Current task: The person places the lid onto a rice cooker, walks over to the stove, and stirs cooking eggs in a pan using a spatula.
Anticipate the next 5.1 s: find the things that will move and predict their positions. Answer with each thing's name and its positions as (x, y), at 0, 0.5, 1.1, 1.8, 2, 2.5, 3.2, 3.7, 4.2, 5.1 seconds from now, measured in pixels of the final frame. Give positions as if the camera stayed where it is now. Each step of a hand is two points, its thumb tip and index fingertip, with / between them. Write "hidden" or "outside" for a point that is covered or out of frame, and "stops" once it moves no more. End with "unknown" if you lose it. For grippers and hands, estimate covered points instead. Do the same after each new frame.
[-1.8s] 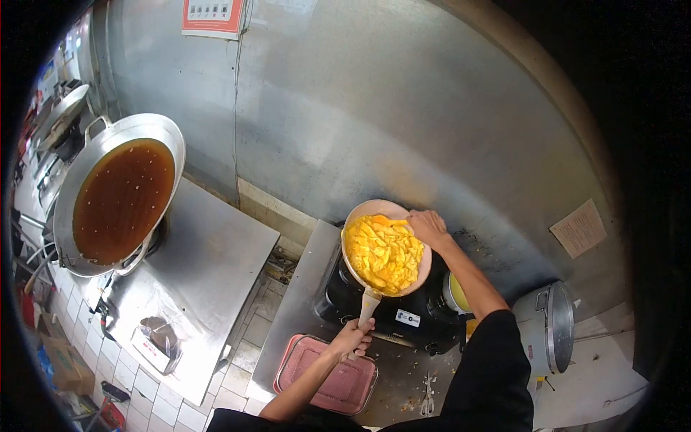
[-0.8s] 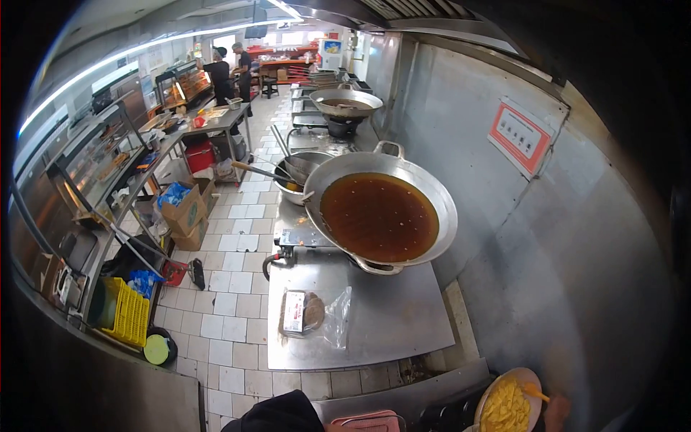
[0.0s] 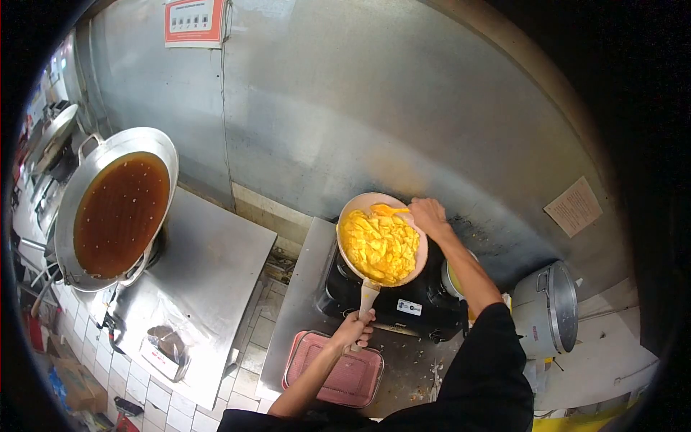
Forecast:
orange-yellow spatula: (403, 211) (380, 204) (414, 244) (392, 235) (404, 253) (406, 275) (423, 252) (413, 275) (422, 267) (407, 247)
right hand: (410, 212)/(411, 212) (394, 203)/(390, 202) (423, 244)/(421, 242) (405, 247)/(405, 245) (414, 260)/(414, 261) (421, 276)/(418, 272) (434, 265)/(432, 265) (431, 269)/(430, 269) (443, 260)/(441, 261) (413, 250)/(417, 253)

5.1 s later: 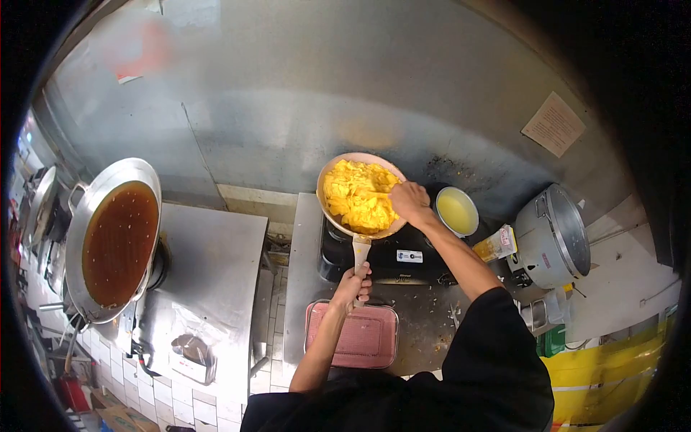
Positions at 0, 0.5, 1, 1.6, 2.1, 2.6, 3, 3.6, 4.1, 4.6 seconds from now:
orange-yellow spatula: (387, 195) (394, 210) (393, 202) (397, 184) (391, 179) (399, 198) (390, 174) (394, 188) (394, 185) (367, 170)
right hand: (393, 197)/(398, 199) (399, 212)/(404, 212) (403, 205)/(405, 204) (409, 184)/(414, 180) (402, 179)/(405, 178) (417, 195)/(418, 195) (403, 173)/(401, 173) (413, 191)/(405, 186) (412, 184)/(411, 182) (377, 169)/(375, 166)

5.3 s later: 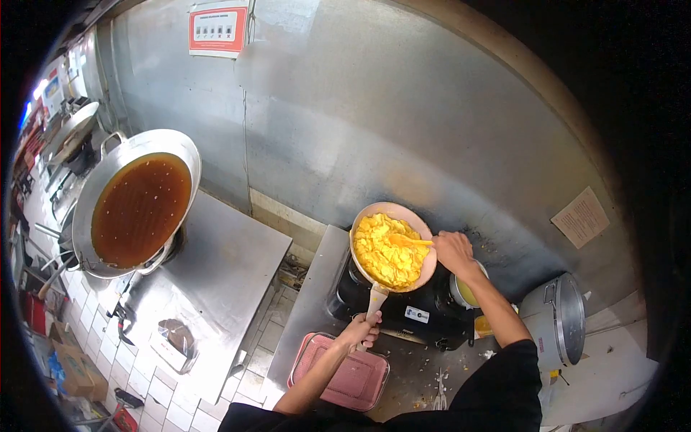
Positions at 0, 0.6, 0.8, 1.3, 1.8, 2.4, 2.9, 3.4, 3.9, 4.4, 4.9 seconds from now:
orange-yellow spatula: (423, 243) (398, 241) (408, 255) (426, 221) (414, 243) (415, 282) (418, 249) (430, 280) (420, 258) (426, 266) (417, 270)
right hand: (437, 248)/(436, 247) (405, 253)/(406, 253) (412, 266)/(412, 266) (436, 223)/(435, 221) (429, 242)/(423, 242) (431, 281)/(431, 279) (422, 261)/(424, 262) (446, 278)/(444, 275) (427, 269)/(430, 269) (437, 260)/(442, 258) (432, 273)/(432, 272)

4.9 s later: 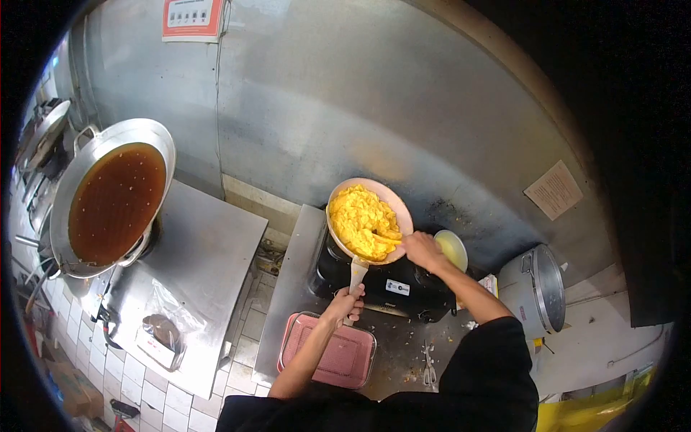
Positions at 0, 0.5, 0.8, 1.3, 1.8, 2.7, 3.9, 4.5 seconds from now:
orange-yellow spatula: (395, 242) (400, 225) (395, 247) (408, 244) (397, 246) (396, 235) (407, 204) (389, 229)
right hand: (410, 244)/(411, 243) (406, 228)/(409, 229) (409, 247)/(411, 248) (421, 239)/(422, 238) (413, 249)/(411, 245) (408, 243)/(410, 244) (417, 208)/(417, 207) (398, 225)/(401, 223)

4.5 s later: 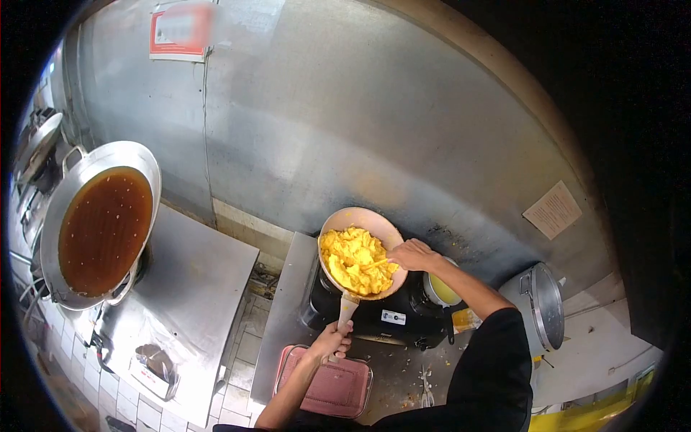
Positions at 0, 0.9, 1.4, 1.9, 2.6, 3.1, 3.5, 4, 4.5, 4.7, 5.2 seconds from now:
orange-yellow spatula: (383, 261) (381, 233) (403, 259) (366, 261) (385, 271) (395, 269) (365, 210) (386, 257) (390, 230) (391, 244) (392, 251)
right hand: (393, 258)/(396, 255) (392, 232)/(395, 229) (421, 262)/(423, 262) (374, 272)/(375, 271) (399, 277)/(401, 279) (405, 268)/(407, 267) (376, 208)/(374, 207) (401, 249)/(400, 248) (400, 233)/(401, 234) (394, 247)/(393, 243) (407, 254)/(407, 252)

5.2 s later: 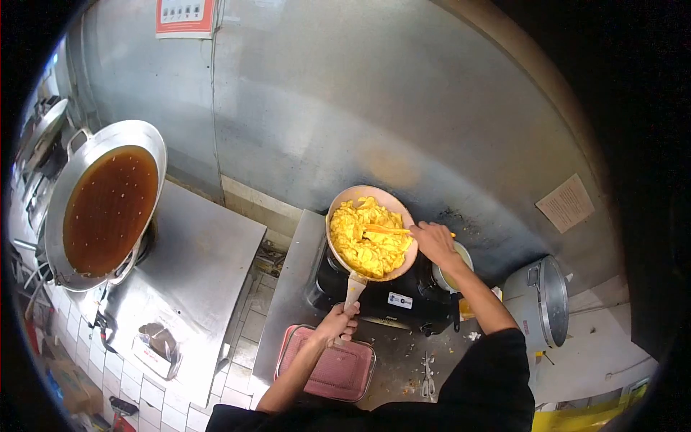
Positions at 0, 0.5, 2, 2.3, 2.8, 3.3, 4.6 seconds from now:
orange-yellow spatula: (402, 232) (392, 236) (423, 256) (403, 229) (428, 237) (397, 250) (408, 239)
right hand: (418, 236)/(417, 234) (406, 245)/(406, 243) (437, 249)/(436, 248) (420, 231)/(418, 229) (438, 243)/(437, 242) (407, 264)/(409, 263) (420, 247)/(418, 245)

